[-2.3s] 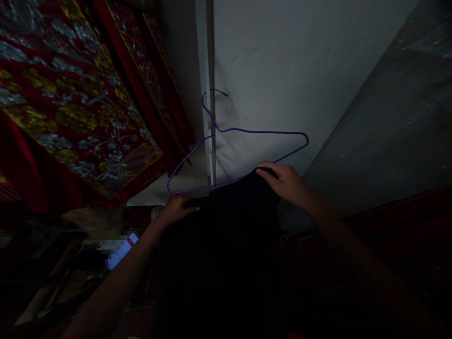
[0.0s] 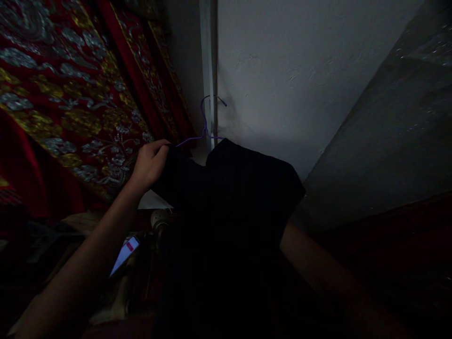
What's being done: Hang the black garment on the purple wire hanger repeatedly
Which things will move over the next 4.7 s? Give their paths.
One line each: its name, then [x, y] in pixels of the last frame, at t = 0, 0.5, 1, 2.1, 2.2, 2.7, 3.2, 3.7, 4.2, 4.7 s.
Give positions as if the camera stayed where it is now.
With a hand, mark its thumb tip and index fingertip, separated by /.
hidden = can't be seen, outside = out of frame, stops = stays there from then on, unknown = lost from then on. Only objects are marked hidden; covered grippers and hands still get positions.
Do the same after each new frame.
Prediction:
black garment: [222, 231] [222, 224] [199, 249] [210, 229] [213, 220] [212, 231] [219, 230] [214, 236] [218, 233] [220, 230]
purple wire hanger: [207, 143] [199, 134] [170, 182] [236, 150] [239, 132] [220, 145] stops
left hand: [167, 149]/[173, 154] [170, 141]/[161, 143] [173, 168]/[167, 177] [164, 187]/[168, 189] [164, 191]/[169, 196] [212, 202]/[210, 201] [217, 220]/[219, 224] [199, 226]/[202, 229] [219, 243]/[222, 238] [219, 238]/[220, 237]

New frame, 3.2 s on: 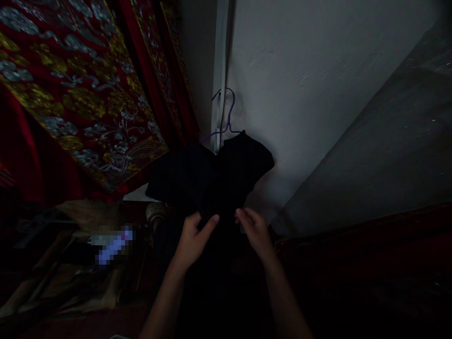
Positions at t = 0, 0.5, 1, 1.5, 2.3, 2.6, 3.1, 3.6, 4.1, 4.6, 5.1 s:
left hand: [218, 216]/[220, 220] [200, 221]/[202, 224] [218, 239]/[221, 234] [218, 234]/[220, 233] [219, 235]/[220, 233] [220, 236]/[220, 233] [220, 236]/[219, 233] [220, 239]/[216, 230] [219, 239]/[215, 233] [218, 236]/[214, 233] [218, 234]/[212, 236]
right hand: [237, 208]/[237, 216] [219, 224]/[223, 242] [220, 228]/[223, 245] [221, 232]/[222, 239] [221, 234]/[223, 236] [221, 235]/[222, 236] [224, 234]/[224, 238] [224, 232]/[223, 236] [222, 231]/[224, 232] [220, 236]/[222, 240] [224, 222]/[223, 228]

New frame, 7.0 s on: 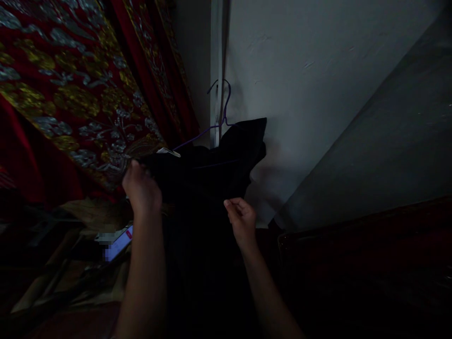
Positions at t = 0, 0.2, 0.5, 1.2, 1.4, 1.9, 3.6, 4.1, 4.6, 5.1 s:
black garment: [205, 231] [212, 236] [216, 255] [222, 260] [220, 255] [209, 240] [232, 226] [231, 223] [225, 217] [245, 213]
purple wire hanger: [222, 135] [222, 135] [222, 135] [222, 135] [222, 135] [222, 135] [228, 136] [221, 134] [226, 130] [255, 96]
right hand: [226, 200]/[226, 208] [226, 210]/[227, 215] [236, 210]/[238, 218] [226, 215]/[232, 227] [243, 187]/[245, 199] [227, 155]/[227, 165] [304, 148]/[296, 148] unknown

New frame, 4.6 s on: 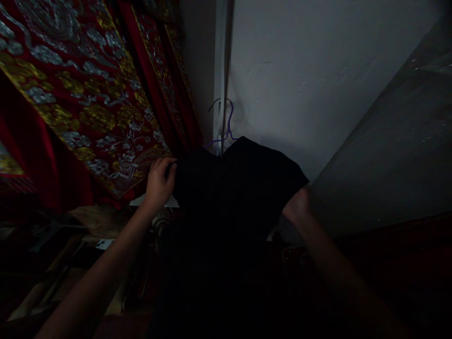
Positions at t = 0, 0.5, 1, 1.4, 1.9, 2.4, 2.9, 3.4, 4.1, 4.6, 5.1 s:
black garment: [226, 226] [244, 223] [198, 259] [216, 262] [218, 231] [223, 233] [222, 233] [220, 231] [225, 233] stops
purple wire hanger: [227, 141] [249, 116] [184, 206] [178, 195] [201, 133] [218, 145] [218, 149] stops
left hand: [176, 165]/[180, 162] [189, 153]/[194, 147] [179, 235]/[194, 224] [163, 199]/[178, 193] [193, 205]/[202, 199] [219, 224]/[220, 218] [215, 241]/[218, 238] [215, 241]/[213, 235] [227, 240]/[226, 244] stops

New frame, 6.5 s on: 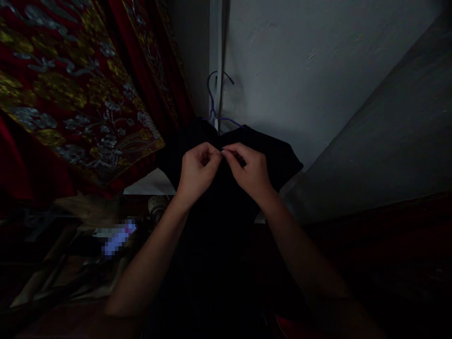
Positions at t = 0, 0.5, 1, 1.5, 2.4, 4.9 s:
black garment: [220, 221] [220, 223] [225, 232] [192, 246] [221, 262] [206, 220]
purple wire hanger: [216, 126] [216, 126] [216, 126] [216, 126] [216, 126] [197, 114]
left hand: [219, 153]/[218, 161] [228, 192]/[226, 198] [197, 133]/[197, 135] [155, 178]/[161, 177] [232, 223]/[225, 229] [170, 130]/[169, 132]
right hand: [225, 154]/[223, 151] [297, 109]/[286, 125] [300, 187]/[304, 190] [225, 201]/[223, 196] [251, 224]/[257, 226] [311, 113]/[266, 127]

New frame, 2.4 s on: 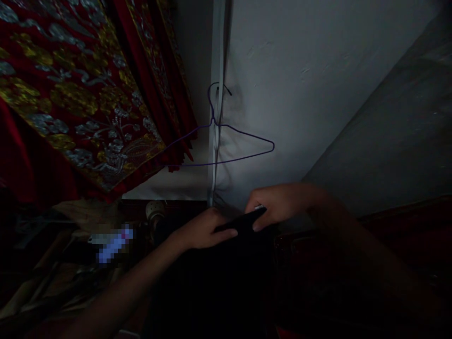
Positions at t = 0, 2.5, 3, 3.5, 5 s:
black garment: [222, 268] [208, 225] [184, 245] [206, 223] [216, 219]
purple wire hanger: [213, 137] [202, 122] [176, 180] [245, 139] [224, 134]
left hand: [233, 228]/[226, 235] [174, 137]/[173, 138] [198, 150]/[211, 164] [173, 166]/[186, 166] [220, 230]/[223, 228]
right hand: [253, 229]/[258, 231] [307, 124]/[266, 136] [220, 198]/[218, 167] [259, 173]/[273, 143] [222, 222]/[221, 237]

